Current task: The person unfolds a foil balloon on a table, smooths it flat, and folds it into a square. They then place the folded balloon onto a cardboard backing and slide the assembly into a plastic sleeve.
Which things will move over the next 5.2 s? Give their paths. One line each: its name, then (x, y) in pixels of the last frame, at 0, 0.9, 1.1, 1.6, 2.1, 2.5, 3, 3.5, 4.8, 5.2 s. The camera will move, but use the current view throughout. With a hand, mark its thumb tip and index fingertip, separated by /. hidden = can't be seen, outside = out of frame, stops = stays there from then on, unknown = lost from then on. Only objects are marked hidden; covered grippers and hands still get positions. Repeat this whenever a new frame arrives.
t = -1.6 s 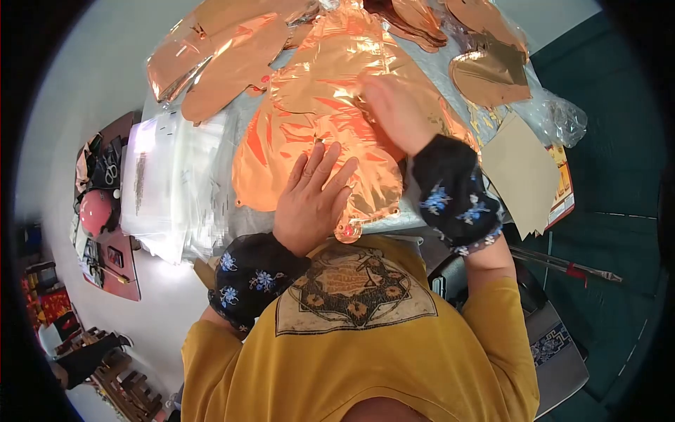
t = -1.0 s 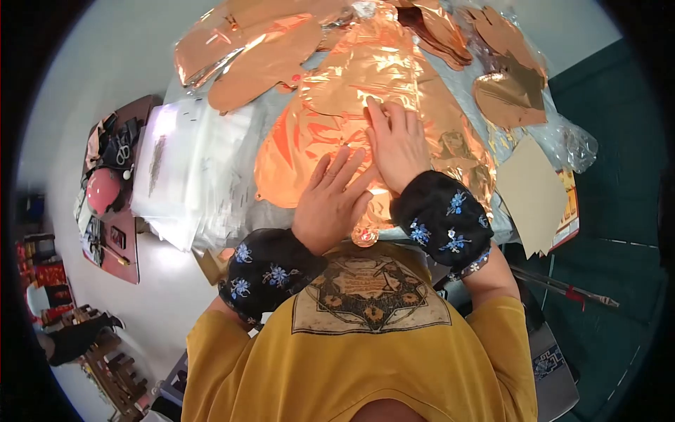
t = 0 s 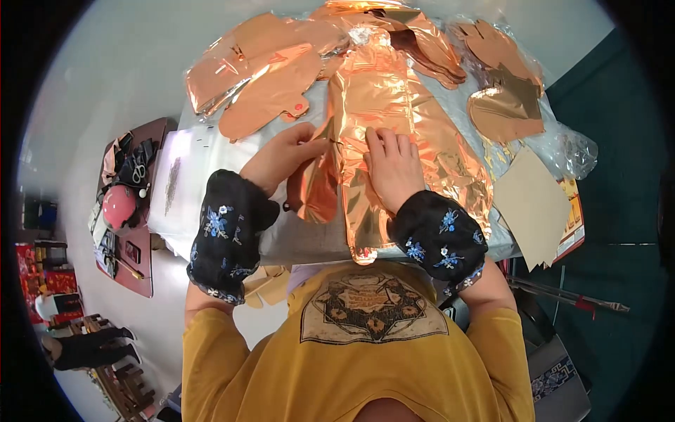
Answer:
large rose-gold foil balloon: (374, 127) (387, 128) (388, 128) (388, 129) (385, 127) (387, 125) (387, 128) stops
left hand: (325, 142)/(324, 149) (363, 147)/(361, 119) (364, 147)/(360, 120) (374, 158)/(369, 124) unknown
right hand: (369, 156)/(371, 130) (367, 170)/(372, 141) (369, 170)/(372, 142) (367, 182)/(376, 143) (383, 167)/(380, 135) (374, 169)/(377, 133) (371, 169)/(374, 135) (382, 166)/(383, 132) (372, 229)/(381, 196) (365, 228)/(371, 195)

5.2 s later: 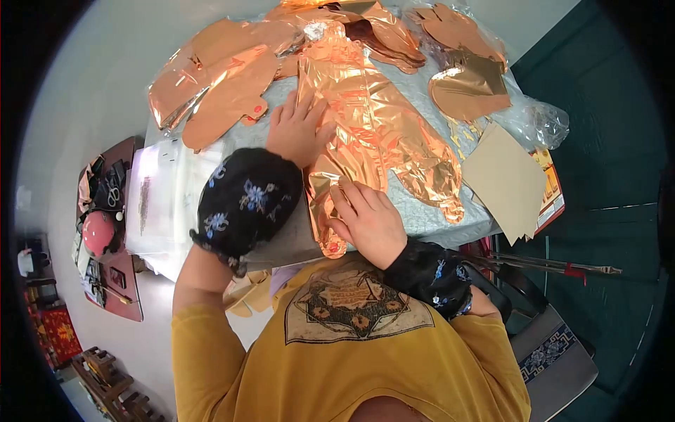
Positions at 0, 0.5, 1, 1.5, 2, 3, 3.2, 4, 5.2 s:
large rose-gold foil balloon: (350, 121) (353, 120) (358, 132) (353, 132) (337, 134) (346, 134) (350, 132) (351, 126) (355, 122)
left hand: (332, 131)/(324, 104) (330, 115)/(320, 87) (339, 176)/(347, 156) (336, 177)/(344, 157) (319, 167)/(330, 138) (342, 119)/(343, 118) (355, 132)/(352, 113) (367, 145)/(356, 121) (378, 151)/(370, 121)
right hand: (335, 223)/(337, 189) (335, 221)/(337, 189) (385, 208)/(401, 188) (453, 198)/(464, 185) (331, 208)/(340, 198) (453, 111)/(412, 122) (452, 110)/(414, 124) (394, 136)/(379, 128) (402, 102)/(392, 97)

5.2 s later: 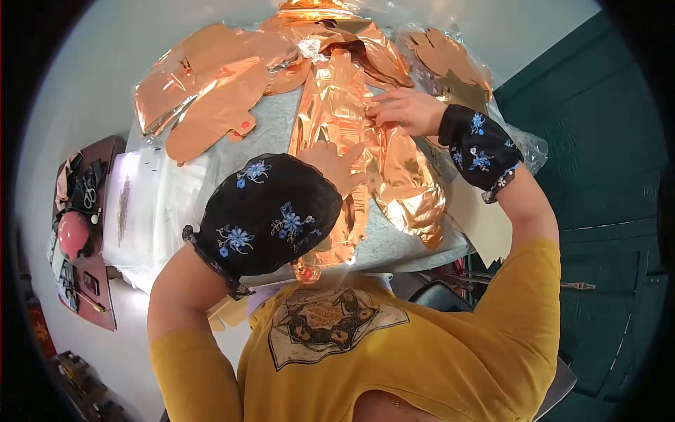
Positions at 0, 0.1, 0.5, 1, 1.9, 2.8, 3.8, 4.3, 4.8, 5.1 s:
left hand: (365, 177)/(358, 145) (365, 176)/(358, 145) (366, 176)/(360, 142) (364, 170)/(363, 133) (337, 165)/(326, 153) (321, 154)/(321, 130) (329, 170)/(330, 146) (330, 175)/(332, 145) (327, 175)/(329, 145) (325, 177)/(326, 146)
right hand: (391, 129)/(381, 123) (390, 128)/(379, 122) (390, 108)/(383, 96) (404, 158)/(407, 158) (346, 167)/(344, 167) (338, 206)/(331, 194) (349, 200)/(339, 183) (349, 140)/(353, 105) (347, 135)/(348, 98) (322, 137)/(317, 97)

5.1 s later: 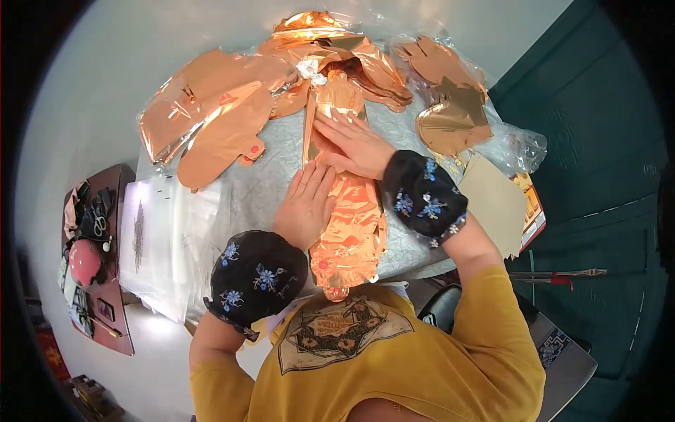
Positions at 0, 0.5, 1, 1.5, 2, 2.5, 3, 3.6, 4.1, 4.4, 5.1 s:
large rose-gold foil balloon: (343, 173) (342, 173) (341, 183) (339, 187) (340, 193) (339, 189) (340, 183) (337, 183) (334, 179) (342, 179) (346, 183)
beige cardboard backing sheet: (495, 202) (495, 202) (495, 202) (495, 202) (495, 202) (495, 202) (495, 202) (495, 202) (495, 202) (495, 202) (490, 218)
left hand: (333, 200)/(332, 170) (329, 201)/(329, 169) (326, 201)/(328, 173) (301, 191)/(309, 165) (327, 283)/(333, 241) (327, 288)/(335, 243) (328, 289)/(336, 245) (327, 288)/(337, 244) (329, 287)/(336, 244) (330, 291)/(339, 246) (332, 292)/(338, 244)
right hand: (327, 160)/(320, 120) (300, 155)/(294, 123) (355, 159)/(340, 125) (362, 265)/(349, 221) unknown

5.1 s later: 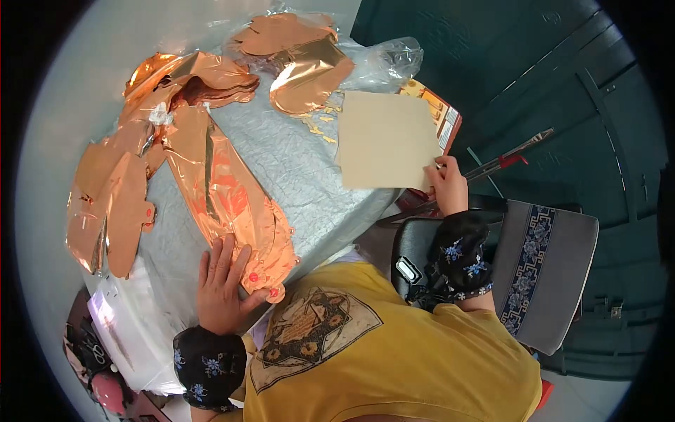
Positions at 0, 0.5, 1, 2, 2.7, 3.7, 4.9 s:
large rose-gold foil balloon: (221, 192) (223, 190) (224, 189) hidden (219, 193) (223, 208) (226, 213)
beige cardboard backing sheet: (388, 140) (379, 142) (355, 143) (342, 130) (346, 123) (221, 178) hidden
right hand: (427, 169)/(439, 158) (424, 161)/(431, 160) (372, 143)/(366, 106) (341, 92)/(334, 86) (340, 84)/(333, 83) (222, 196)/(200, 192) unknown

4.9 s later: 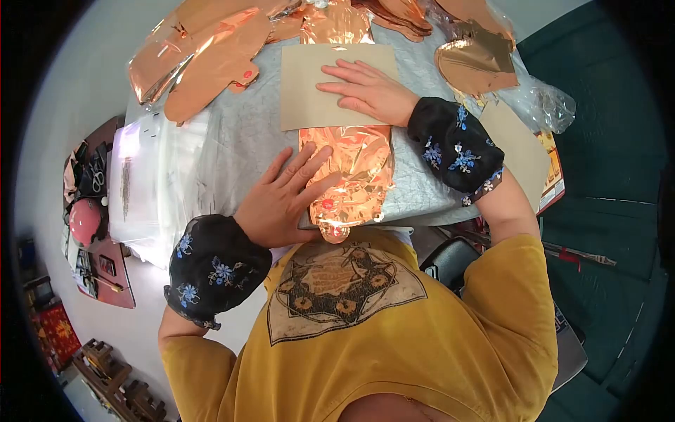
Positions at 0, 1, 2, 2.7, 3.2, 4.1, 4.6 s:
large rose-gold foil balloon: (343, 127) (349, 121) (346, 120) (346, 121) (345, 120) (346, 91) (339, 78)
left hand: (319, 233)/(338, 175) (310, 156)/(333, 132) (317, 139)/(328, 122) (316, 140)/(330, 125) (317, 142)/(329, 126) (319, 121)/(312, 113) (315, 112)/(294, 103)

